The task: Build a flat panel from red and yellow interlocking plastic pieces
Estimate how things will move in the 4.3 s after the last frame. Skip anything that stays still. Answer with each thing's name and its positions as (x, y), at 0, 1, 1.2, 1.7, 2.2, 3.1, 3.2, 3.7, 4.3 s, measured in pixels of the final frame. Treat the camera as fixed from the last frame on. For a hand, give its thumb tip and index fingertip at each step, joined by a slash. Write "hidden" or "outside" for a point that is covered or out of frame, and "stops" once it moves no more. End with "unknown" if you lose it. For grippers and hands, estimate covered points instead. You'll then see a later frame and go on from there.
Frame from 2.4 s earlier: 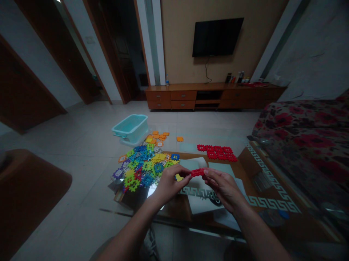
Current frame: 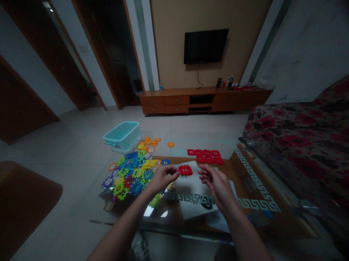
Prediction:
red interlocking plastic piece: (185, 170) (192, 158) stops
left hand: (181, 173)/(180, 175) (188, 159)/(188, 160) stops
right hand: (204, 164)/(200, 167) (209, 154)/(204, 157) (209, 154)/(205, 157) (208, 155)/(204, 157) stops

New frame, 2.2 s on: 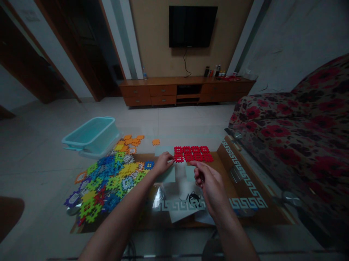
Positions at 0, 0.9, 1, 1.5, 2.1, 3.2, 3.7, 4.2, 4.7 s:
left hand: (174, 161)/(175, 160) (174, 161)/(175, 161) (174, 161)/(175, 161) (174, 160)/(174, 161) (174, 160)/(175, 160) (163, 165)/(165, 162) (123, 179)/(124, 174) (116, 197)/(114, 181) (117, 191)/(108, 178)
right hand: (196, 162)/(191, 163) (195, 161)/(190, 163) (195, 162)/(190, 163) (195, 162)/(189, 163) (195, 162)/(189, 163) (175, 196)/(176, 201) (177, 214)/(180, 214) (177, 222)/(181, 225) (179, 220)/(183, 224)

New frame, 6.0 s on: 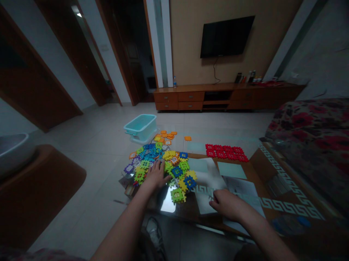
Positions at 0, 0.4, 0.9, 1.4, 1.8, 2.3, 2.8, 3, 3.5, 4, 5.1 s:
yellow interlocking plastic piece: hidden hidden (168, 166) (168, 166) (168, 166) (168, 166) (168, 166) (168, 166) (170, 166) (170, 164) (178, 165)
left hand: (170, 176)/(163, 161) (166, 173)/(164, 164) (159, 166)/(161, 155) (156, 169)/(161, 157) (156, 171)/(160, 157) (158, 169)/(161, 158) (167, 173)/(173, 164) (167, 174)/(173, 166) (166, 173)/(172, 166) (169, 172)/(170, 165) (180, 166)/(178, 160)
right hand: (213, 201)/(216, 205) (213, 202)/(216, 205) (213, 201)/(216, 205) (213, 201)/(216, 204) (213, 201)/(216, 204) (213, 201)/(216, 204) (213, 201)/(216, 204) (213, 201)/(216, 204) (213, 201)/(216, 204) (213, 201)/(216, 204) (210, 196)/(212, 199)

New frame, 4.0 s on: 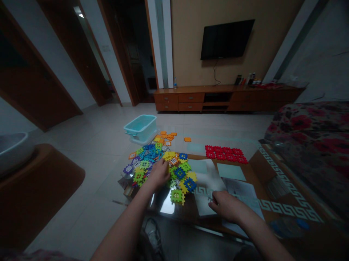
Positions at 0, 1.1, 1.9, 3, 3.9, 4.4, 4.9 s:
yellow interlocking plastic piece: (170, 165) (178, 166) (205, 188) (204, 184) (206, 183) (206, 183) (207, 180)
left hand: (168, 173)/(170, 166) (179, 167)/(177, 161) (206, 190)/(200, 186) (188, 169)/(187, 167) (169, 168)/(169, 160) (168, 164)/(166, 155) (167, 161)/(164, 155)
right hand: (212, 203)/(215, 206) (209, 198)/(211, 201) (205, 177)/(206, 187) (204, 174)/(205, 184) (206, 172)/(208, 182) (205, 173)/(208, 183) (207, 171)/(209, 180)

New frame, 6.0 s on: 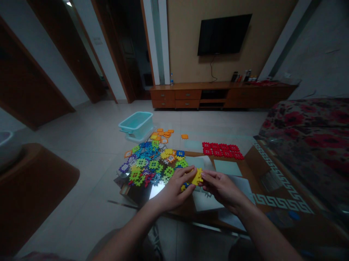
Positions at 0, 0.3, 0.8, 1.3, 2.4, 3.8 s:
right hand: (200, 174)/(196, 175) (199, 176)/(195, 177) (196, 182)/(194, 185) (201, 178)/(200, 177) (194, 185)/(189, 182) (192, 184)/(192, 190)

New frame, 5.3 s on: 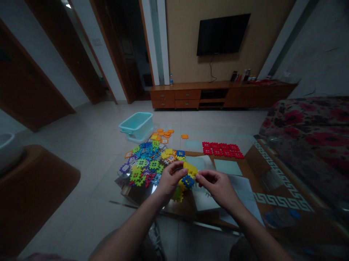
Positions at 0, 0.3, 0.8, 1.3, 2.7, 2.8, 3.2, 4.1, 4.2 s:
yellow interlocking plastic piece: (190, 170) (194, 169) (192, 172) (193, 172) (209, 156) stops
left hand: (186, 170)/(184, 164) (184, 168)/(182, 166) (187, 172)/(186, 172) (187, 172)/(186, 174) (207, 161)/(206, 159) stops
right hand: (196, 176)/(196, 177) (200, 174)/(200, 176) (199, 177)/(197, 179) (199, 177)/(197, 179) (214, 161)/(212, 161) (215, 161)/(212, 162) stops

